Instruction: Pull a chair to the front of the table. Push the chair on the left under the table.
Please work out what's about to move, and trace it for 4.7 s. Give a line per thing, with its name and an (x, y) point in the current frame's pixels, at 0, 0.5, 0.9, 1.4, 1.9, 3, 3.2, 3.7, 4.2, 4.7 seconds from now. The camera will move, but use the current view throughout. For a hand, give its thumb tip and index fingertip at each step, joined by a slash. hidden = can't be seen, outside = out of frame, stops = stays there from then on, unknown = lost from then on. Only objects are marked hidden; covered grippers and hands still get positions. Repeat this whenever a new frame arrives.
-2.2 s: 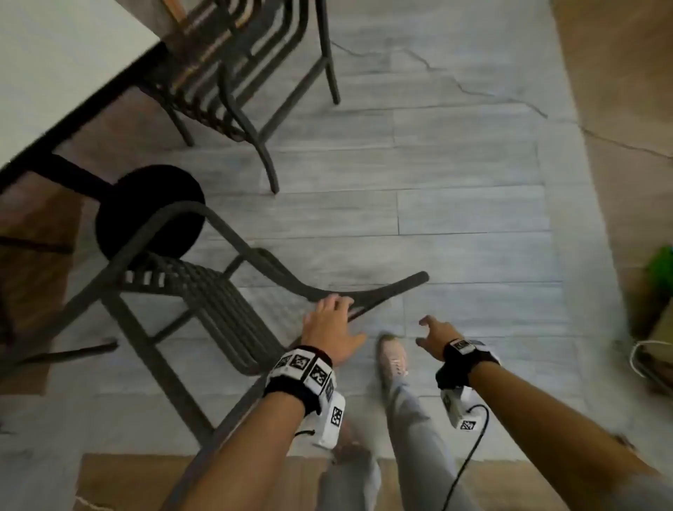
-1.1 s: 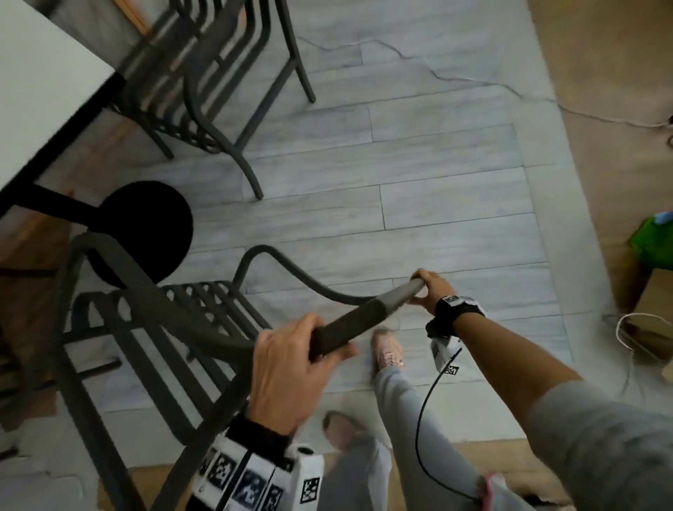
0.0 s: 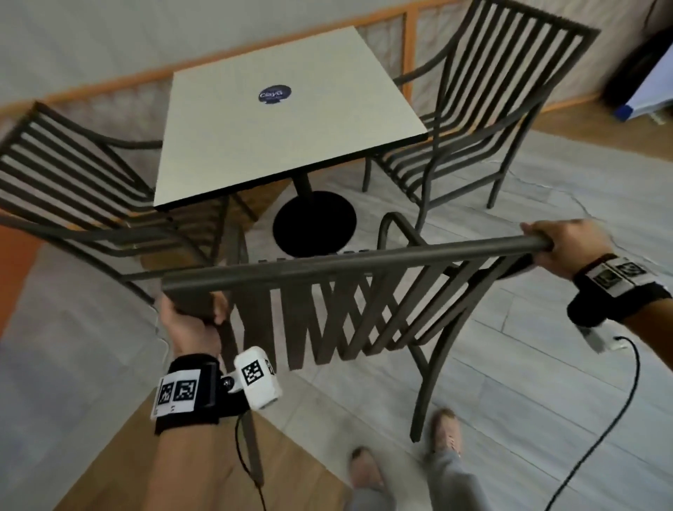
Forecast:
dark slatted metal armchair: (336, 306) (317, 331) (321, 345) (326, 358) (327, 348) (310, 263) (307, 262) (314, 270) stops
left hand: (173, 278)/(207, 295) (172, 369)/(182, 369) (192, 393)/(200, 394) (196, 430)/(205, 439) (228, 453)/(229, 442) (227, 301)/(224, 299) (226, 303)/(220, 301) (159, 318)/(157, 292) (73, 260)/(84, 252) (83, 244)/(95, 226)
right hand: (536, 247)/(531, 230) (455, 297)/(464, 296) (476, 388)/(455, 370) (470, 415)/(465, 381) (377, 405)/(383, 388) (356, 263)/(353, 259) (333, 267)/(336, 261) (157, 275)/(160, 272) (78, 243)/(82, 240) (145, 234)/(145, 226)

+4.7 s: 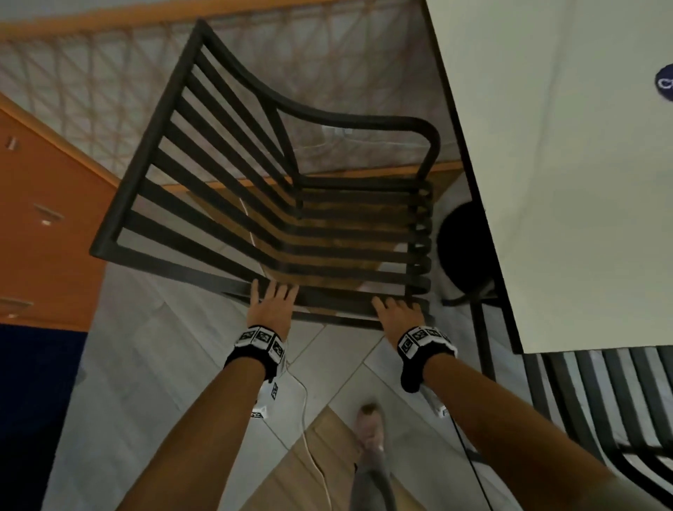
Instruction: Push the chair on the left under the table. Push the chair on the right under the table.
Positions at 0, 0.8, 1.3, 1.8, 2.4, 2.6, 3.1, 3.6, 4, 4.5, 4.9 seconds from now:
dark slatted metal armchair: (289, 221) (300, 213) (320, 211) outside stops
left hand: (281, 316)/(294, 282) (322, 310)/(336, 289) (350, 317)/(360, 291) outside unknown
right hand: (388, 320)/(377, 296) (426, 310)/(418, 286) (438, 327)/(418, 290) outside outside outside outside outside outside outside outside

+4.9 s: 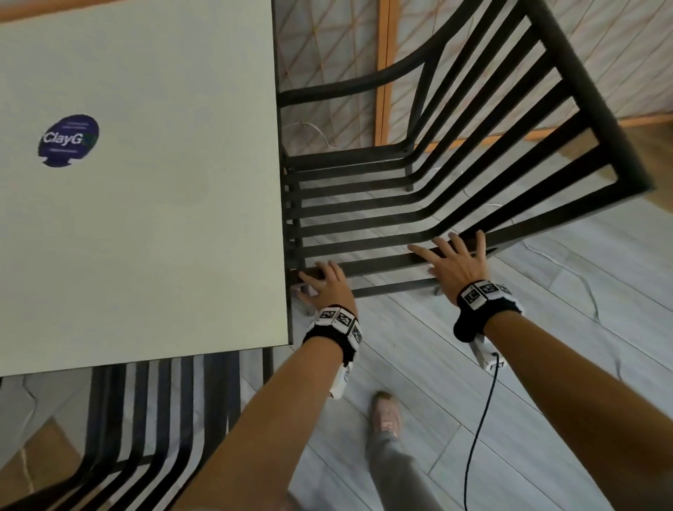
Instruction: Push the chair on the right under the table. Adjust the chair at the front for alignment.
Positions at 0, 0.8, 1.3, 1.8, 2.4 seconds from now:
dark slatted metal armchair: (147, 437) (112, 472) (141, 449) (150, 454) (115, 479)
dark slatted metal armchair: (426, 184) outside stops
left hand: (333, 294)/(327, 266) outside outside outside outside
right hand: (429, 272)/(411, 240) outside/(217, 510) outside/(210, 509) outside/(225, 509) outside

